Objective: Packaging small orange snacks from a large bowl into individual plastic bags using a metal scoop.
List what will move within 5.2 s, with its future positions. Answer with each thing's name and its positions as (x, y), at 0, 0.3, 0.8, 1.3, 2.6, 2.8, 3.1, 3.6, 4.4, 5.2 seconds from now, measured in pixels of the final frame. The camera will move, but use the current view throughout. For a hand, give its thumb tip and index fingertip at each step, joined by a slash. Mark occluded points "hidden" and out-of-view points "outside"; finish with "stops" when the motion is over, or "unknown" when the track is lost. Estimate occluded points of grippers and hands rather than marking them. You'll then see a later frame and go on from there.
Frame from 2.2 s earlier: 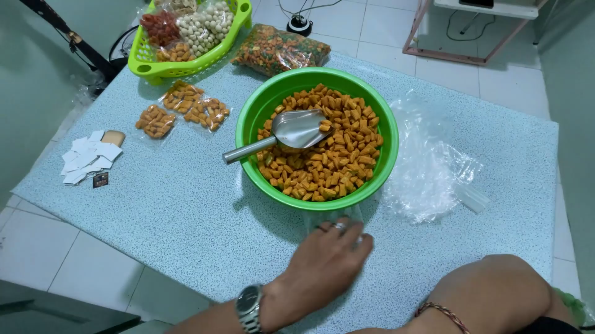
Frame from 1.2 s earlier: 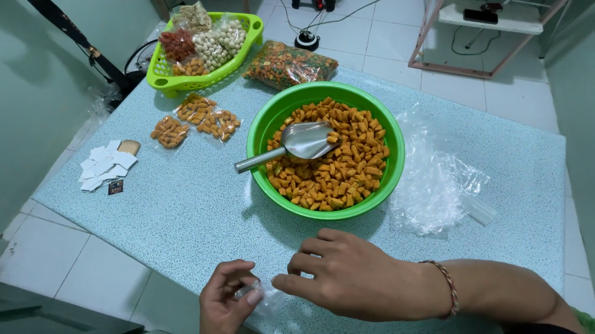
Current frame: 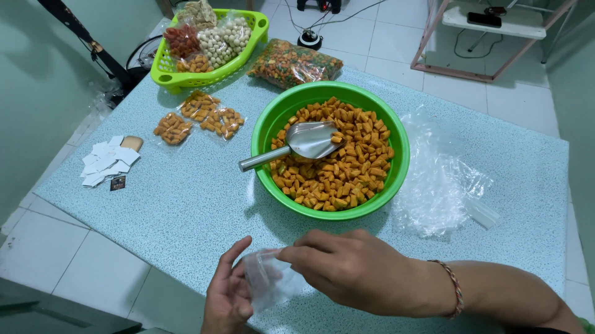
small clear plastic bag: (270, 277) (269, 280) (282, 286) (272, 286) (262, 294) (273, 283) (274, 299) (279, 306) (285, 300) (262, 275)
left hand: (246, 309)/(248, 238) (247, 294)/(245, 272) (261, 300)/(246, 283) (258, 289)/(251, 285) (236, 299)/(243, 301) (253, 291)/(259, 289) (256, 306)/(266, 308) (254, 329)/(259, 309) (269, 306)/(288, 296) (257, 307)/(266, 288)
right hand: (299, 265)/(277, 252) (304, 270)/(290, 253) (320, 277)/(296, 260) (293, 311)/(301, 277) (273, 289)/(267, 291) (280, 257)/(284, 270) (280, 281)/(277, 282) (283, 295)/(273, 289) (274, 283)/(272, 289) (273, 281)/(266, 272)

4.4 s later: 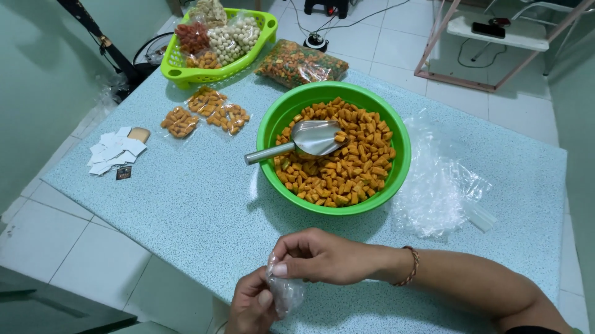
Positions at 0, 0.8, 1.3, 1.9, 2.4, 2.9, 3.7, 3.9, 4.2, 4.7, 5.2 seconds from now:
small clear plastic bag: (284, 288) (265, 261) (261, 263) (264, 260) (260, 257) (254, 272) (255, 275) (256, 277) (254, 270) (249, 270) (253, 277)
left hand: (268, 293)/(287, 285) (257, 291)/(267, 275) (256, 291)/(259, 273) (263, 299)/(272, 274) (237, 294)/(238, 271) (247, 282)/(246, 280) (254, 281)/(253, 280) (247, 282)/(247, 274) (239, 273)/(240, 266) (233, 274)/(230, 269) (251, 286)/(258, 289)
right hand: (276, 269)/(273, 275) (275, 266)/(268, 258) (279, 255)/(270, 242) (274, 257)/(272, 254) (282, 243)/(288, 247) (277, 290)/(270, 267) (279, 289)/(276, 271) (279, 288)/(275, 280) (291, 258)/(261, 271) (304, 274)/(259, 262) (284, 298)/(249, 274)

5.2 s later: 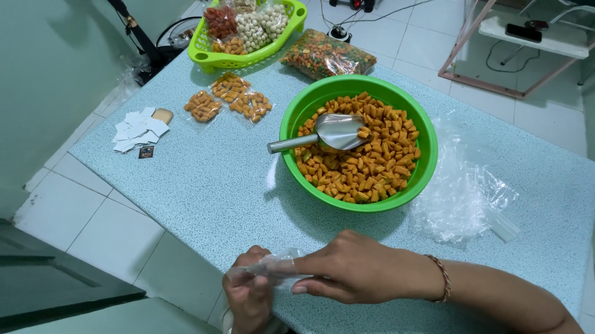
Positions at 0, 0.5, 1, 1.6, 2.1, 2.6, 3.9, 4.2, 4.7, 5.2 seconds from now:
small clear plastic bag: (267, 268) (275, 263) (281, 262) (284, 268) (273, 268) (269, 258) (275, 263) (286, 257) (334, 261) (335, 257)
left hand: (263, 277)/(269, 280) (262, 276)/(269, 272) (282, 268)/(272, 261) (274, 277)/(272, 267) (278, 283)/(270, 250) (258, 270)/(267, 262) (259, 273)/(256, 266) (270, 278)/(260, 245) (347, 310)/(342, 275) (346, 305)/(337, 284)
right hand: (299, 291)/(264, 265) (298, 306)/(270, 269) (296, 271)/(296, 261) (302, 286)/(289, 275) (306, 278)/(282, 257) (306, 268)/(280, 239) (314, 258)/(298, 252) (318, 256)/(301, 240) (331, 272)/(322, 263) (359, 259)/(327, 251)

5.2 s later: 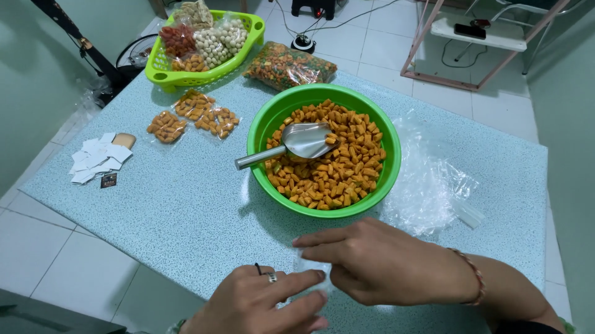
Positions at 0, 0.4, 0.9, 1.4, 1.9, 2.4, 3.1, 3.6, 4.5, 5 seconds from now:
small clear plastic bag: (311, 269) (415, 67) (369, 81) (366, 80) (357, 79) (358, 78) (344, 98) (337, 111) (340, 152) (336, 142)
metal scoop: (298, 144) (298, 144) (275, 116) (297, 131) (301, 132) (301, 133) (294, 141) (280, 136) (283, 154) (277, 135)
left hand: (326, 317)/(316, 297) (284, 173)/(271, 135) (258, 124)/(249, 119) (274, 142)/(277, 147) (295, 143)/(284, 151) (283, 150)/(274, 146) (270, 158)/(269, 143) (256, 152)/(255, 139) (254, 157)/(257, 143) (262, 135)/(215, 94)
right hand: (335, 268)/(304, 264) (436, 80)/(429, 51) (369, 99)/(377, 67) (382, 112)/(373, 68) (380, 115)/(365, 72) (378, 103)/(364, 73) (356, 116)/(337, 106) (350, 126)/(334, 106) (338, 179)/(324, 117) (331, 163)/(314, 105)

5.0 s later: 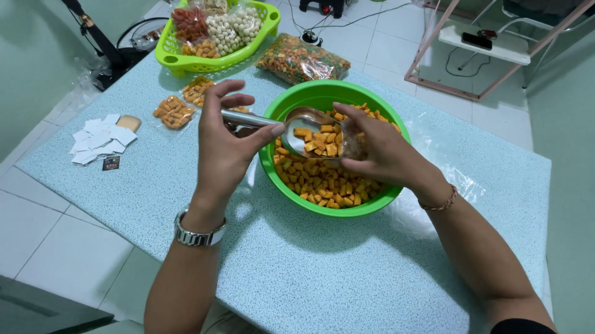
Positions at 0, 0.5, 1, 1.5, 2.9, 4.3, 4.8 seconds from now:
small clear plastic bag: (353, 142) (349, 147) (346, 149) (345, 151) (358, 141) (358, 124) (359, 117)
metal scoop: (299, 131) (297, 132) (295, 132) (293, 130) (262, 109) (286, 131) (295, 141)
left hand: (284, 130)/(238, 84) (321, 177)/(303, 98) (321, 174)/(298, 102) (317, 172)/(293, 93) (283, 137)/(249, 78) (290, 161)/(285, 107) (294, 135)/(295, 105)
right hand: (345, 163)/(334, 103) (330, 171)/(334, 96) (338, 173)/(336, 100) (334, 172)/(331, 99) (348, 139)/(361, 82) (357, 151)/(346, 112) (351, 144)/(351, 100)

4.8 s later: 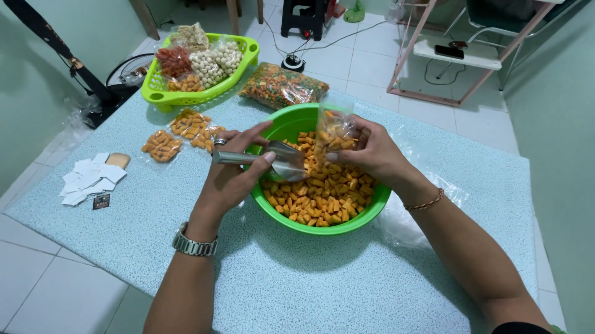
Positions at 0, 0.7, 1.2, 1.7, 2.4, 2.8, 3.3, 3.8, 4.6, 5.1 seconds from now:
small clear plastic bag: (335, 133) (346, 116) (347, 117) (344, 120) (336, 137) (330, 145) (322, 166) (325, 172) (351, 139) (352, 128)
metal scoop: (275, 161) (276, 163) (273, 162) (280, 169) (274, 155) (260, 145) (231, 134) (259, 148) (270, 144) (291, 155)
left hand: (273, 155)/(273, 126) (268, 163)/(263, 139) (268, 166)/(263, 148) (284, 166)/(278, 153) (262, 142)/(254, 134) (242, 131)/(241, 129) (197, 132)/(199, 121) (239, 162)/(235, 138) (263, 145)/(250, 133) (273, 140)/(257, 132)
right hand: (329, 159)/(326, 117) (338, 131)/(339, 121) (337, 136)/(332, 121) (338, 140)/(333, 126) (332, 146)/(334, 145) (330, 155)/(323, 151) (328, 180)/(309, 146) (326, 185)/(307, 147) (342, 165)/(322, 133) (341, 144)/(328, 125)

